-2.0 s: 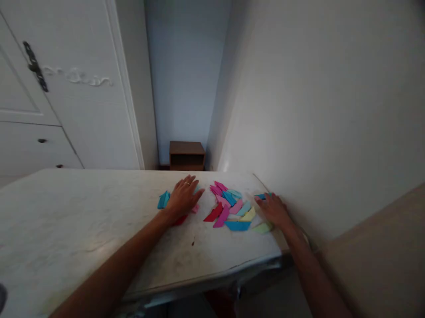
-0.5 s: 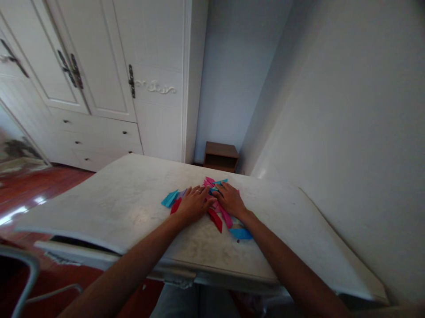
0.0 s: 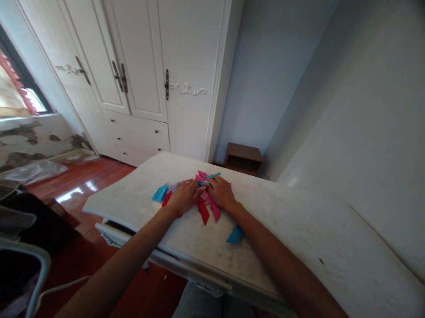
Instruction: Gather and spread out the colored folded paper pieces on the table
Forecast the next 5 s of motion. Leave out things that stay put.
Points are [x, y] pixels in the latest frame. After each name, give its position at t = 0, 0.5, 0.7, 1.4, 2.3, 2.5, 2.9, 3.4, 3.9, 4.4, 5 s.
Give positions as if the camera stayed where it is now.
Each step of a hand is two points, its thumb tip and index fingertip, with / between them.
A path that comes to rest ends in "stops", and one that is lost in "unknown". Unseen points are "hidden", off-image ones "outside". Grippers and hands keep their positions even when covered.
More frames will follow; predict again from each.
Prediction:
yellow folded paper: [223, 198] [223, 198] [223, 198] [223, 198] [223, 198] [223, 198] [223, 198] [218, 196] [223, 190] [241, 185] [244, 196]
left hand: [204, 188]/[202, 186] [186, 175]/[191, 172] [171, 180]/[171, 174] [184, 188]/[179, 181] [185, 191]/[180, 185] [185, 191]/[180, 185] [185, 191]/[179, 182] [208, 194]/[207, 188] [214, 196]/[213, 185] [210, 192]/[212, 181] [209, 193]/[213, 186]
right hand: [204, 184]/[207, 179] [206, 172]/[204, 178] [205, 173]/[204, 172] [192, 189]/[188, 177] [219, 166]/[216, 161] [225, 183]/[219, 177] [225, 185]/[220, 175] [216, 193]/[211, 185] [220, 185]/[215, 180] [240, 182]/[237, 177] [239, 192]/[238, 186]

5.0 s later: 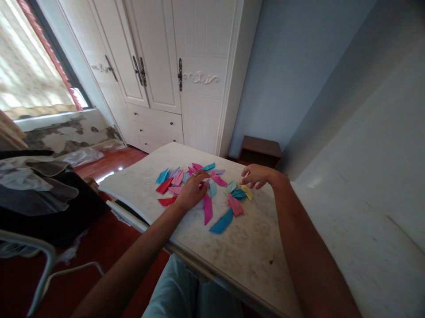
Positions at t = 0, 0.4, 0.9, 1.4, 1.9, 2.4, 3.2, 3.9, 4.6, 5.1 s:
yellow folded paper: [246, 191] [251, 192] [255, 198] stops
mint green folded paper: hidden hidden hidden hidden [191, 166] [191, 158] [191, 158] [211, 213] [216, 217] [208, 209]
magenta folded paper: [208, 209] [208, 209] [208, 209] [208, 209] [208, 209] [208, 209] [208, 209] [208, 209] [207, 199] [208, 194]
left hand: [207, 184]/[212, 178] [198, 172]/[200, 168] [184, 170]/[189, 165] [190, 178]/[189, 170] [192, 167]/[190, 157] [188, 153]/[186, 148] [185, 156]/[180, 156] [205, 218]/[206, 208] [212, 224]/[215, 204] [198, 210]/[199, 197]
right hand: [240, 186]/[241, 180] [246, 189]/[242, 180] [248, 191]/[249, 186] [228, 184]/[226, 177] [225, 184]/[223, 178] [227, 183]/[225, 176] [225, 182]/[220, 175] [225, 185]/[222, 176] [233, 203]/[222, 180] [221, 205]/[212, 183]

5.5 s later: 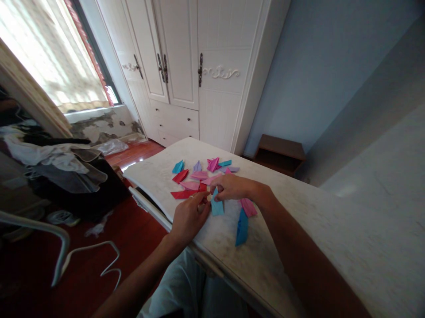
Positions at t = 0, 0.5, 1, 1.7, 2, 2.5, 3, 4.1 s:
mint green folded paper: [217, 203] [224, 213] stops
red folded paper: [203, 187] [203, 187] [203, 187] [191, 200] [194, 182] [199, 156] [188, 166] hidden
left hand: [207, 203]/[209, 194] [215, 210]/[217, 206] [193, 197]/[195, 190] [187, 197]/[185, 188] [185, 196]/[181, 184] [191, 198]/[185, 181] [197, 174]/[199, 169] [204, 183]/[207, 180]
right hand: [217, 201]/[210, 196] [230, 202]/[228, 204] [221, 192]/[214, 189] [196, 203]/[202, 200] [191, 193]/[192, 195] [214, 154]/[214, 157] [210, 168]/[207, 167] [216, 170]/[212, 160]

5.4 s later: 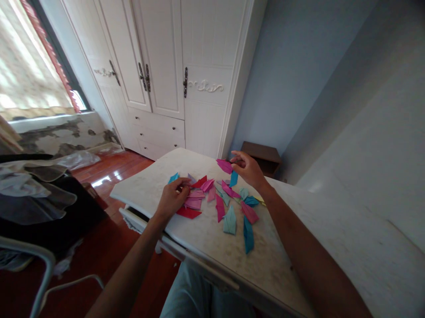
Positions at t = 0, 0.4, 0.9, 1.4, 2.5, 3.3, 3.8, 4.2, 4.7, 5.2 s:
yellow folded paper: [261, 201] [261, 201] [261, 200] [260, 199] [216, 193] [205, 205] [205, 213] [201, 216] [200, 212] [199, 208]
blue folded paper: [248, 235] [248, 235] [248, 235] [248, 235] [248, 235] [249, 241] [227, 214] [226, 213] stops
mint green folded paper: [230, 221] [230, 221] [230, 221] [230, 221] [230, 221] [230, 221] [221, 222] stops
magenta folded paper: [220, 208] [220, 208] [220, 208] [220, 208] [220, 208] [220, 208] [214, 208] [209, 213] [210, 202] [210, 202]
red folded paper: [200, 182] [200, 182] [200, 182] [200, 182] [200, 182] [200, 182] [208, 177] [212, 174] stops
magenta folded paper boat: [224, 165] [230, 164] [198, 178] [198, 178] [198, 178] [198, 178] [215, 184] hidden hidden hidden
left hand: [188, 187]/[191, 182] [193, 189]/[195, 182] [201, 198]/[201, 182] [196, 188]/[195, 187] [167, 180]/[168, 176] [195, 186]/[191, 182] [207, 199]/[207, 185] [210, 211]/[212, 189] [206, 199]/[209, 189] [200, 190]/[202, 188]
right hand: [232, 165]/[231, 153] [235, 167]/[236, 160] [212, 176]/[212, 166] [270, 209]/[263, 199] [226, 191]/[223, 186] [243, 239]/[234, 198] [221, 210]/[220, 190] [208, 197]/[210, 180] [227, 184]/[224, 177] [253, 211]/[243, 194]

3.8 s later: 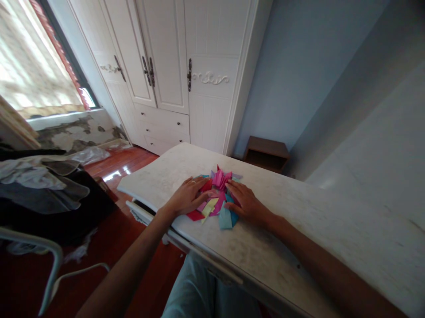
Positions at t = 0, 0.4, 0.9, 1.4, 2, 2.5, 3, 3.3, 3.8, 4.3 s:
yellow folded paper: [209, 208] [205, 210] [204, 206] [203, 203] hidden hidden hidden hidden [204, 196] [205, 194]
magenta folded paper: [218, 203] [213, 208] [213, 195] stops
pile of colored folded papers: [214, 194] [213, 194] [217, 191] [219, 191] [215, 188] [213, 184] [214, 186] [213, 186] [216, 183] [218, 181]
left hand: [211, 193]/[212, 180] [214, 205]/[216, 183] [210, 193]/[213, 183] [204, 185]/[206, 183] [212, 199]/[213, 183] [214, 198]/[207, 176] [215, 223]/[218, 204] [217, 232]/[224, 210] [210, 209]/[214, 199] [209, 202]/[206, 186]
right hand: [225, 205]/[224, 185] [212, 191]/[214, 174] [232, 178]/[228, 171] [259, 207]/[249, 190] [224, 202]/[224, 190] [241, 212]/[246, 199] [247, 211]/[244, 205] [263, 198]/[260, 194] [271, 177]/[271, 175] [243, 186]/[236, 175]

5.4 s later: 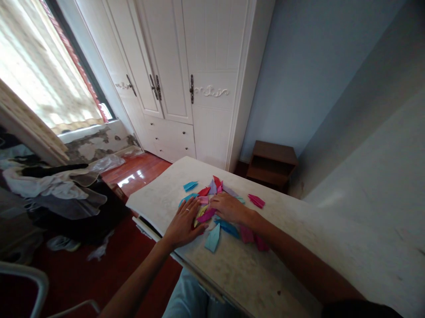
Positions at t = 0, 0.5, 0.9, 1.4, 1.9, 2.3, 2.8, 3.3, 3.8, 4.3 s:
magenta folded paper: [206, 216] [211, 208] [184, 216] [175, 223] [173, 218] [172, 214] [171, 210] stops
pile of colored folded papers: [211, 201] [207, 202] [207, 202] [207, 202] [207, 202] [210, 202] [217, 201] [216, 202] [218, 201] [223, 203]
left hand: [205, 226]/[202, 201] [180, 214]/[178, 203] [170, 210]/[171, 203] [181, 225]/[183, 215] [179, 203]/[183, 197] [199, 195]/[194, 183] [219, 210]/[216, 191] [215, 192]/[214, 182] [242, 200]/[241, 194] [243, 228]/[248, 214]
right hand: [214, 211]/[210, 211] [221, 212]/[219, 211] [194, 223]/[195, 220] [214, 234]/[211, 224] [255, 244]/[255, 228] [250, 233]/[250, 212] [228, 201]/[225, 196] [246, 206]/[245, 198] [256, 193]/[252, 187] [279, 219]/[277, 215]

